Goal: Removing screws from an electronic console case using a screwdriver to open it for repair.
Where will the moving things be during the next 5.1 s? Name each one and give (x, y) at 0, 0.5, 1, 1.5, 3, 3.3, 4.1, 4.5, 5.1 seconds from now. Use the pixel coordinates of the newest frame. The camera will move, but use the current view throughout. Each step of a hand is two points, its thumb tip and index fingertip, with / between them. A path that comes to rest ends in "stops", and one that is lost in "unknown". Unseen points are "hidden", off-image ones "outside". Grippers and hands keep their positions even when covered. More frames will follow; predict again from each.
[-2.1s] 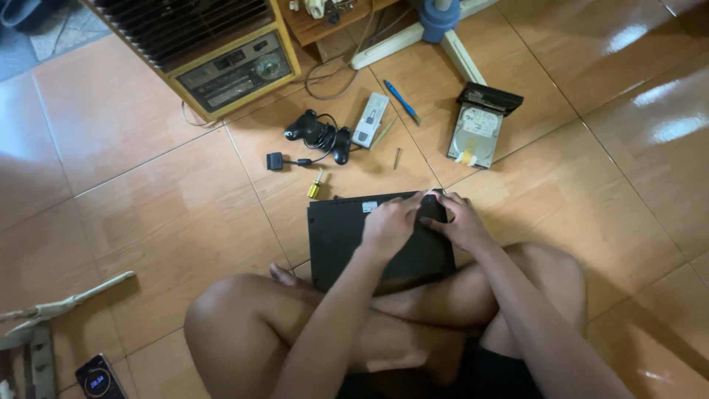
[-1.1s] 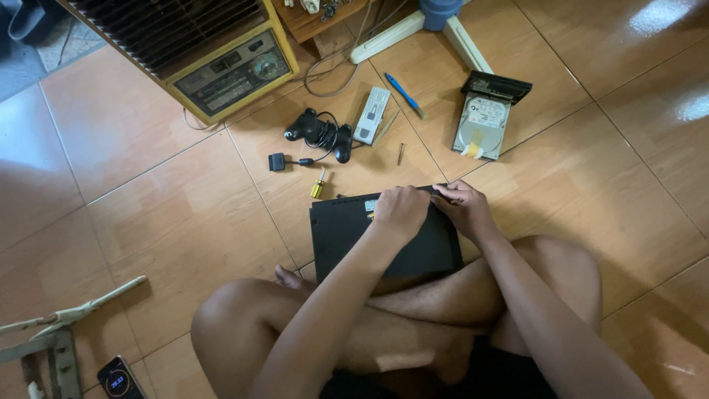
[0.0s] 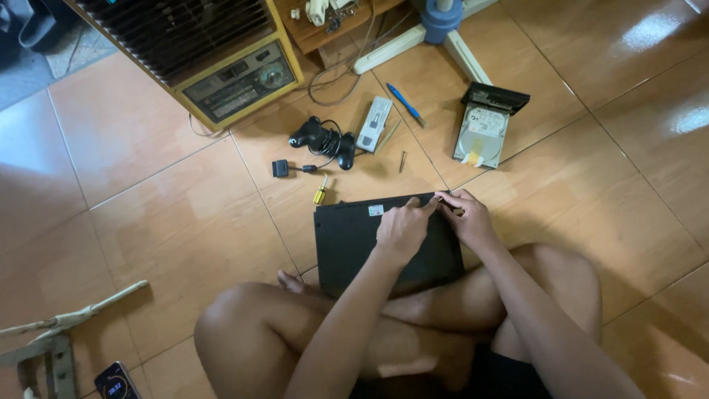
black game console: (388, 243) (387, 240) (388, 240) (389, 242) (378, 219) (376, 219) (373, 220) stops
long yellow-handled screwdriver: (410, 217) (402, 218) (409, 216) (397, 210) (410, 243) (413, 241) (409, 225) (405, 232) (401, 243)
left hand: (417, 219)/(436, 202) (413, 213)/(429, 207) (420, 211)/(429, 201) (402, 216)/(406, 185) (420, 250)/(433, 242) (426, 243)/(440, 243) (427, 236)/(429, 230) (422, 236)/(428, 237) (418, 243)/(420, 240)
right hand: (435, 207)/(436, 193) (435, 206)/(435, 194) (442, 196)/(437, 193) (439, 206)/(438, 190) (449, 232)/(444, 218) (451, 235)/(444, 220) (445, 241)/(442, 222) (442, 246)/(440, 227) (438, 237)/(440, 225)

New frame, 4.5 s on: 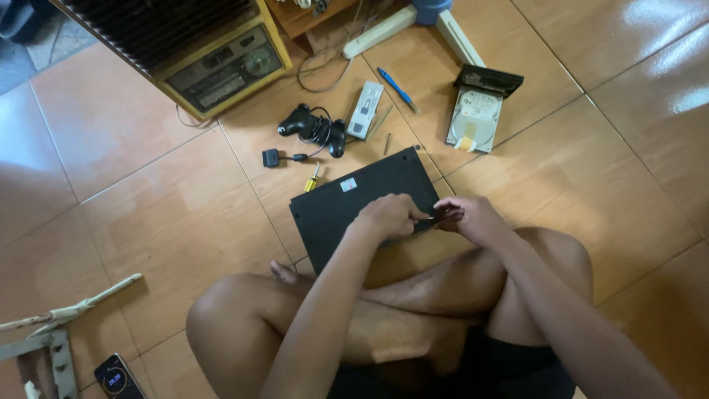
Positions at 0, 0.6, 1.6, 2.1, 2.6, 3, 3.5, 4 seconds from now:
long yellow-handled screwdriver: (395, 217) (393, 229) (398, 233) (387, 219) (388, 197) (387, 202) (385, 206) (385, 208)
left hand: (413, 221)/(419, 223) (409, 228)/(412, 225) (418, 224)/(422, 218) (405, 216)/(416, 216) (409, 208)/(415, 215) (409, 204)/(418, 213) (407, 214)/(414, 218) (409, 213)/(417, 221)

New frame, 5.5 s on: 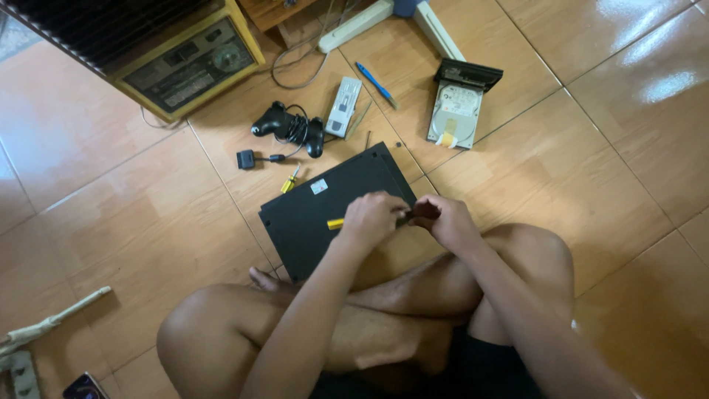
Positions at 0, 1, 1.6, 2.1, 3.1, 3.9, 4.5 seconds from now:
long yellow-handled screwdriver: (369, 219) (373, 196) (365, 199) (375, 190) (373, 197) (360, 198) (373, 195)

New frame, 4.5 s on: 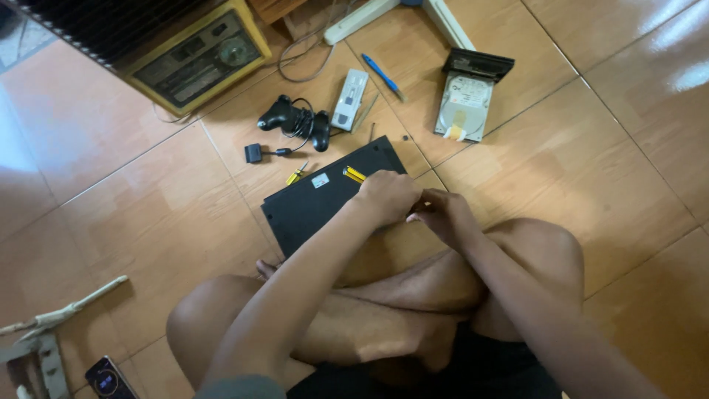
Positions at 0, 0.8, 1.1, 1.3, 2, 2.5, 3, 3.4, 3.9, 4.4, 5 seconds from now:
black game console: (341, 203) (340, 205) (340, 205) (340, 205) (342, 207) (356, 214) (366, 225) stops
long yellow-handled screwdriver: (378, 190) (370, 194) (368, 196) (359, 199) (256, 211) (266, 203) (377, 234) (438, 173) (423, 164) (397, 161) (371, 137)
small black screw cover: hidden hidden hidden hidden (434, 192) (433, 176) stops
left hand: (406, 205)/(408, 208) (405, 215)/(407, 213) (405, 216)/(408, 214) (396, 209)/(396, 207) (301, 198)/(287, 183) (317, 205)/(307, 196) (334, 179)/(388, 188) (365, 189)/(369, 183) (421, 169)/(427, 147) (409, 160)/(399, 153) (370, 125)/(363, 117)
right hand: (408, 218)/(412, 208) (407, 224)/(413, 212) (406, 227)/(411, 215) (406, 226)/(412, 213) (431, 199)/(434, 194) (420, 194)/(416, 189) (392, 261)/(379, 226) (450, 173)/(455, 160) (422, 171)/(423, 160) (425, 191)/(421, 179) (436, 183)/(417, 174)

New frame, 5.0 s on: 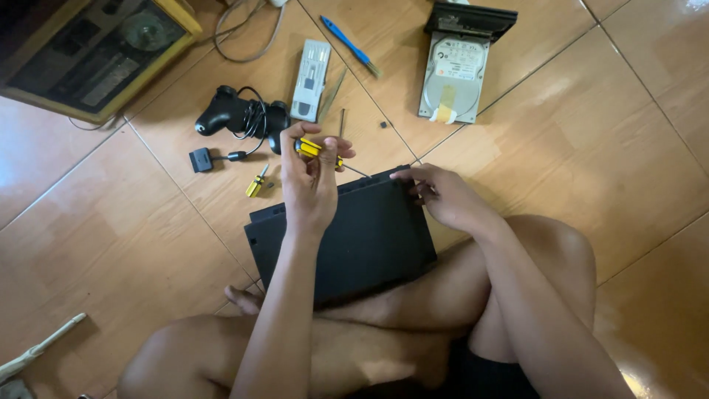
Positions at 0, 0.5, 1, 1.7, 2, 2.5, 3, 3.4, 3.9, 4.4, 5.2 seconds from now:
black game console: (340, 241) (345, 244) (347, 243) (339, 241) (338, 246) (339, 236) (349, 245) (341, 239) (351, 232) (357, 251) (357, 251)
long yellow-handled screwdriver: (331, 160) (269, 186) (235, 250) (200, 252) (266, 210) (298, 182) (299, 159) (309, 165) stops
metal tweezers: (332, 94) (332, 94) (332, 94) (332, 94) (332, 94) (332, 94) (332, 94) (333, 90) (284, 186) (331, 283) (333, 255)
left hand: (329, 140)/(319, 129) (288, 164)/(297, 150) (277, 232)/(247, 223) (165, 228)/(175, 211) (225, 202)/(224, 200) (281, 191)/(268, 190) (283, 184)/(281, 176) (341, 88)/(339, 88) (317, 167)/(309, 159) (351, 282)/(351, 279) (364, 271)/(356, 269)
right hand: (422, 189)/(399, 177) (408, 190)/(403, 167) (404, 225)/(410, 195) (362, 288)/(351, 285) (352, 282)/(350, 249) (357, 211)/(371, 181) (363, 214)/(374, 186) (363, 210)/(370, 182) (377, 192)/(382, 167) (379, 255)/(380, 213) (377, 253)/(376, 209)

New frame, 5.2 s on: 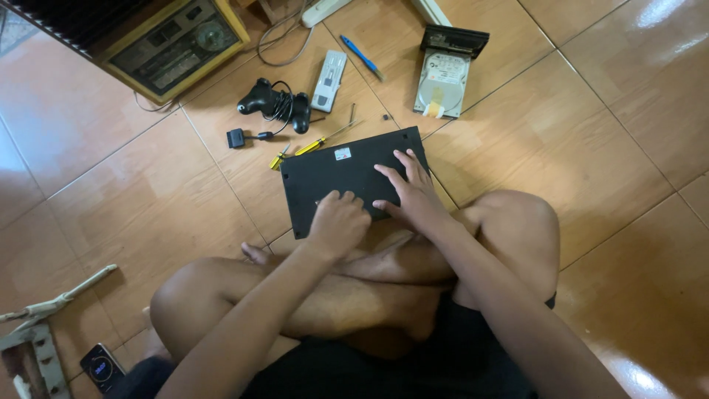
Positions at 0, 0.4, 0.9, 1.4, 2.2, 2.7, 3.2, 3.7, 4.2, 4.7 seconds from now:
metal tweezers: (338, 207) (344, 219) (339, 215) (361, 213) (338, 217) (337, 216) stops
left hand: (363, 222)/(356, 221) (372, 223)/(370, 221) (354, 217)/(355, 214) (373, 213)/(370, 213) (358, 217)/(360, 214) stops
right hand: (374, 203)/(375, 167) (376, 201)/(378, 166) (376, 199)/(379, 166) (376, 199)/(380, 164) (375, 200)/(382, 166) (375, 214)/(373, 194) (370, 214)/(367, 215) (378, 213)/(377, 214) stops

